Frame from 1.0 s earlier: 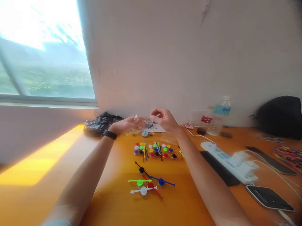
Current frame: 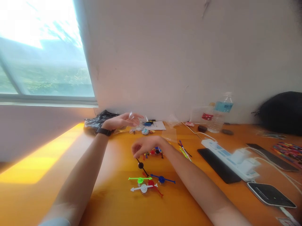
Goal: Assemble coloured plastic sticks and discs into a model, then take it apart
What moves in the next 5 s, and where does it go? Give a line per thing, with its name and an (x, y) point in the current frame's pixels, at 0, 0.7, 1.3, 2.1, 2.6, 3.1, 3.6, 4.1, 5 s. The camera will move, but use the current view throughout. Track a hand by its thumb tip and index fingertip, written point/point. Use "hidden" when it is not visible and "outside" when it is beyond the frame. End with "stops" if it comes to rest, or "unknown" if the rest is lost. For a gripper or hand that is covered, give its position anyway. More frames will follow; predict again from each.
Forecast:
black plastic arrow spinner: (141, 165) (148, 106) (137, 120) hidden hidden hidden hidden hidden hidden
green plastic arrow spinner: (140, 180) (140, 180) (140, 180) (140, 180) (140, 180) (138, 177) (139, 162) (155, 114) (144, 122)
left hand: (137, 125)/(144, 119) (139, 125)/(146, 119) (140, 127)/(147, 123) (141, 128)/(147, 122) (138, 127)/(145, 121) (137, 127)/(145, 120) (138, 129)/(146, 122) (142, 131)/(150, 125) (146, 131)/(146, 128)
right hand: (136, 159)/(137, 158) (157, 100)/(159, 103) (142, 116)/(144, 118) (146, 117)/(149, 120) (143, 157)/(141, 155) (142, 195)/(138, 180) (139, 172)/(140, 164) (154, 111)/(156, 113) (145, 118)/(147, 119)

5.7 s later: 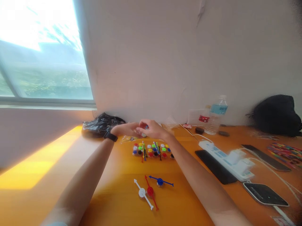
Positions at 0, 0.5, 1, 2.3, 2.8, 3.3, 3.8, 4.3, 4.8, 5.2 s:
white plastic arrow spinner: (142, 193) (142, 193) (142, 193) (132, 177) (150, 113) (143, 123) hidden hidden hidden hidden
red plastic arrow spinner: (150, 191) (150, 191) (150, 191) (150, 191) (150, 191) (150, 191) (150, 191) (151, 189) (140, 172) (138, 126)
left hand: (143, 138)/(139, 136) (146, 130)/(152, 119) (141, 131)/(149, 117) (141, 133)/(149, 121) (144, 132)/(151, 120) (144, 133)/(146, 128) unknown
right hand: (138, 129)/(140, 130) (147, 124)/(147, 124) (141, 123)/(144, 124) (131, 167)/(126, 165) (158, 104)/(161, 104) (144, 118)/(144, 119) (141, 138)/(142, 140) (155, 194)/(149, 188) (142, 170)/(140, 170) (146, 122)/(144, 123)

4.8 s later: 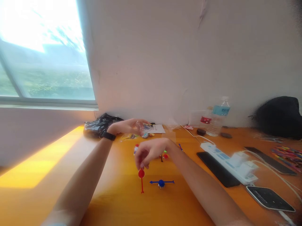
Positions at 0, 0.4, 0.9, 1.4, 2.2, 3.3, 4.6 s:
red plastic arrow spinner: (141, 173) (140, 126) (148, 122) (147, 128) (150, 125) hidden hidden
blue plastic arrow spinner: (161, 183) (161, 183) (161, 183) (161, 183) (161, 183) (161, 188) (149, 126)
small clear plastic bag: (134, 134) (133, 135) (134, 135) (135, 140) (138, 138) (137, 136) hidden
left hand: (144, 135)/(151, 125) (144, 137)/(148, 131) (145, 137)/(151, 129) (145, 143)/(147, 138) (149, 138)/(153, 133) (147, 137)/(153, 129) unknown
right hand: (143, 171)/(141, 171) (147, 123)/(145, 124) (152, 120)/(150, 121) (150, 126)/(147, 127) (154, 122)/(152, 122) (158, 192)/(150, 185) (152, 122)/(152, 124)

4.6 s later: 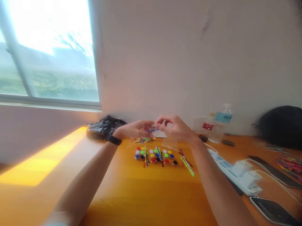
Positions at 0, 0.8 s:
blue plastic arrow spinner: (152, 130) (154, 159)
right hand: (155, 126)/(155, 128) (167, 144)/(166, 145)

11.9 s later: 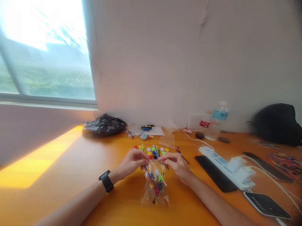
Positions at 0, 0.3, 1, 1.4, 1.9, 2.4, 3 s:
red plastic arrow spinner: (156, 190) (154, 191) (154, 188) (163, 192) hidden hidden hidden
blue plastic arrow spinner: (152, 176) (152, 179) (151, 177) (157, 180) hidden hidden hidden
small clear plastic bag: (155, 185) (154, 185) (153, 183) (162, 187) (151, 130) (147, 133) (147, 133)
left hand: (150, 162)/(150, 163) (151, 161)/(150, 162) (149, 159)/(151, 160) (148, 160)/(149, 161) (139, 152)/(139, 155) (137, 153)/(138, 153) (136, 155)/(136, 156)
right hand: (162, 161)/(159, 161) (162, 160)/(159, 163) (160, 160)/(158, 163) (161, 163)/(159, 166) (180, 137)/(174, 138) (168, 149)/(168, 150) (165, 157)/(165, 161)

